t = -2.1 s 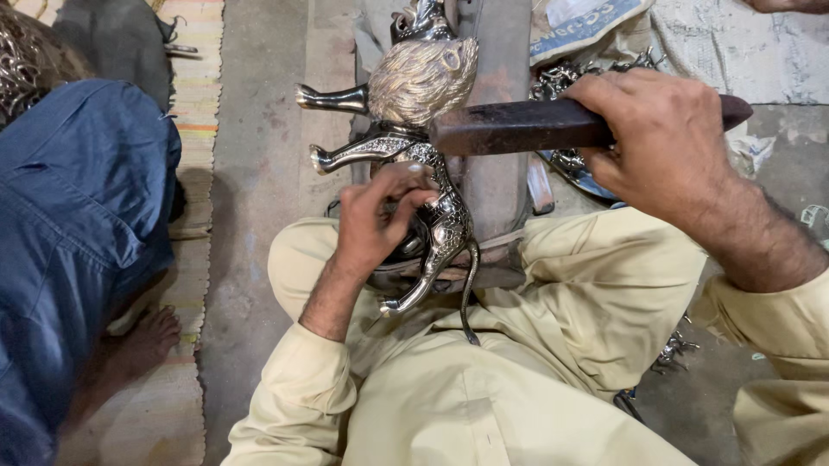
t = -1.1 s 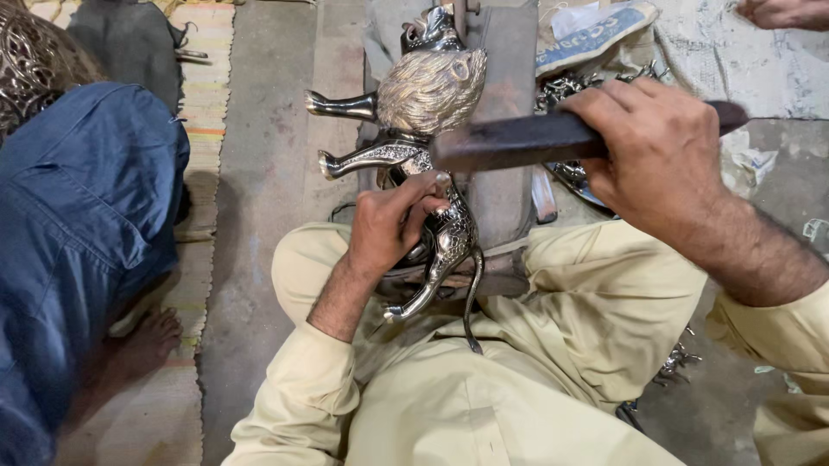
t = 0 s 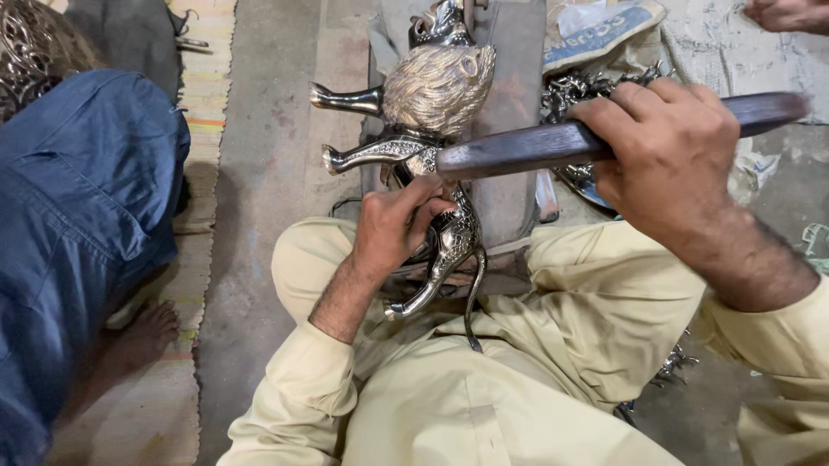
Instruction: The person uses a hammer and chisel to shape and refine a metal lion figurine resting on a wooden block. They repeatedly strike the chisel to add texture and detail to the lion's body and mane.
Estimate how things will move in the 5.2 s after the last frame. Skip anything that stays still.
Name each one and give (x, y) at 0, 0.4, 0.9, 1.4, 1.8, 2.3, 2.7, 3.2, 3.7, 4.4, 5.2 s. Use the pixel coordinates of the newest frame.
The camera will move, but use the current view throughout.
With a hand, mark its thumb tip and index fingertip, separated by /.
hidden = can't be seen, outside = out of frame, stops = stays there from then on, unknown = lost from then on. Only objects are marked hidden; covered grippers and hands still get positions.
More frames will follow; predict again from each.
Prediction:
dark flat striking bar (hammer): (619, 135) (596, 139) (610, 137) (592, 168) (577, 272) (576, 268) (595, 209) (628, 132) (605, 134) (619, 156) (612, 141)
small brown chisel: (437, 189) (443, 192) (446, 192) (378, 201) (347, 207) (445, 172) (491, 168) (484, 161) (482, 168) stops
left hand: (439, 198)/(441, 175) (439, 201)/(440, 178) (429, 204)/(443, 174) (404, 206)/(390, 179) (366, 222)/(354, 194) (464, 192)/(454, 163) (497, 189)/(488, 154) (489, 186)/(477, 153) (489, 187)/(482, 152) (495, 186)/(489, 148) (492, 193)/(481, 160)
right hand: (605, 147)/(589, 115) (596, 145)/(579, 109) (610, 143)/(590, 114) (594, 198)/(600, 162) (552, 267)/(552, 259) (555, 265)/(551, 255) (576, 232)/(575, 200) (621, 149)/(606, 113) (608, 156)/(611, 124) (603, 171)/(601, 139) (611, 159)/(603, 130)

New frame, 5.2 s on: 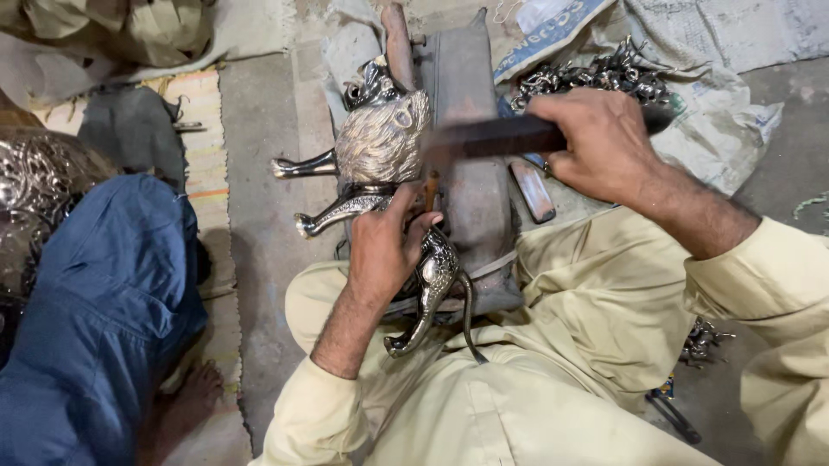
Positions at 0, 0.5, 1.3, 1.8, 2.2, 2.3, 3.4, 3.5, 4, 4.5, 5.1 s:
dark flat striking bar (hammer): (551, 132) (541, 107) (550, 133) (563, 107) (541, 156) (541, 157) (540, 153) (534, 162) (540, 140) (517, 137) (557, 240)
small brown chisel: (429, 194) (423, 197) (422, 203) (425, 210) (430, 207) (428, 209) (392, 200) (400, 207) (405, 208) (407, 209) (354, 203)
left hand: (438, 214)/(420, 185) (430, 215)/(417, 182) (431, 214)/(416, 183) (425, 229)/(423, 198) (427, 229)/(422, 198) (426, 227)/(423, 194) (402, 220)/(386, 186) (404, 223)/(390, 192) (413, 223)/(397, 196) (413, 227)/(397, 199) (373, 224)/(357, 197)
right hand: (555, 150)/(537, 124) (541, 138)/(552, 119) (556, 146)/(543, 116) (538, 144)/(551, 123) (560, 170)/(543, 147) (556, 175)/(546, 143) (532, 193)/(541, 168) (538, 199)/(542, 163) (545, 157)/(519, 129) (531, 149)/(519, 119) (536, 264)/(537, 249)

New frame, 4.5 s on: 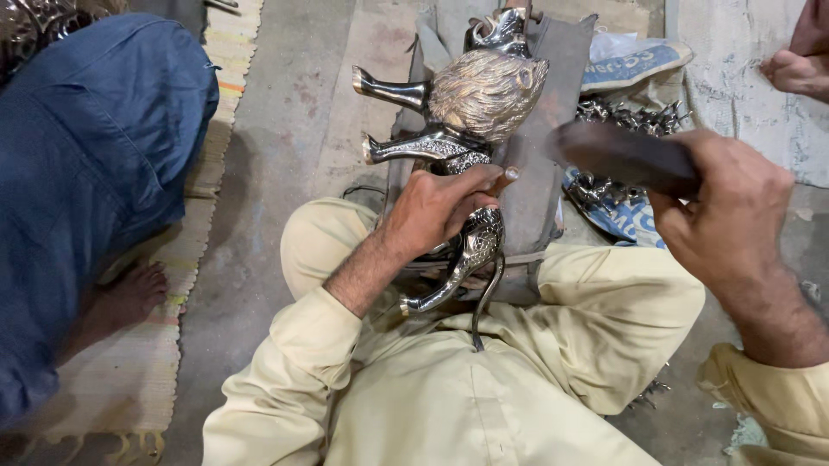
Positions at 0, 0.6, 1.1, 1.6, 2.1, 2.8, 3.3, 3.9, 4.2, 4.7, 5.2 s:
dark flat striking bar (hammer): (648, 163) (589, 268) (573, 289) (609, 292) (608, 287) (647, 304) (611, 278) (636, 288) (591, 276) (596, 278) (592, 259)
small brown chisel: (499, 184) (447, 154) (539, 208) (536, 222) (533, 226) (534, 228) (542, 214) (534, 223) (538, 220) (541, 211) (545, 193)
left hand: (492, 203)/(496, 170) (457, 183)/(451, 150) (522, 219)/(548, 195) (511, 228)/(546, 212) (509, 234)/(540, 218) (511, 233)/(539, 214) (521, 224)/(550, 200) (516, 231)/(541, 207) (515, 234)/(544, 212) (518, 230)/(546, 202) (527, 216)/(550, 180)
right hand: (653, 180)/(663, 148) (562, 283)/(563, 269) (548, 300)/(549, 279) (583, 285)/(615, 273) (589, 290)/(621, 273) (613, 290)/(643, 280) (581, 277)/(607, 263) (598, 282)/(628, 269) (582, 300)/(604, 271) (584, 298)/(609, 273) (569, 275)/(592, 256)

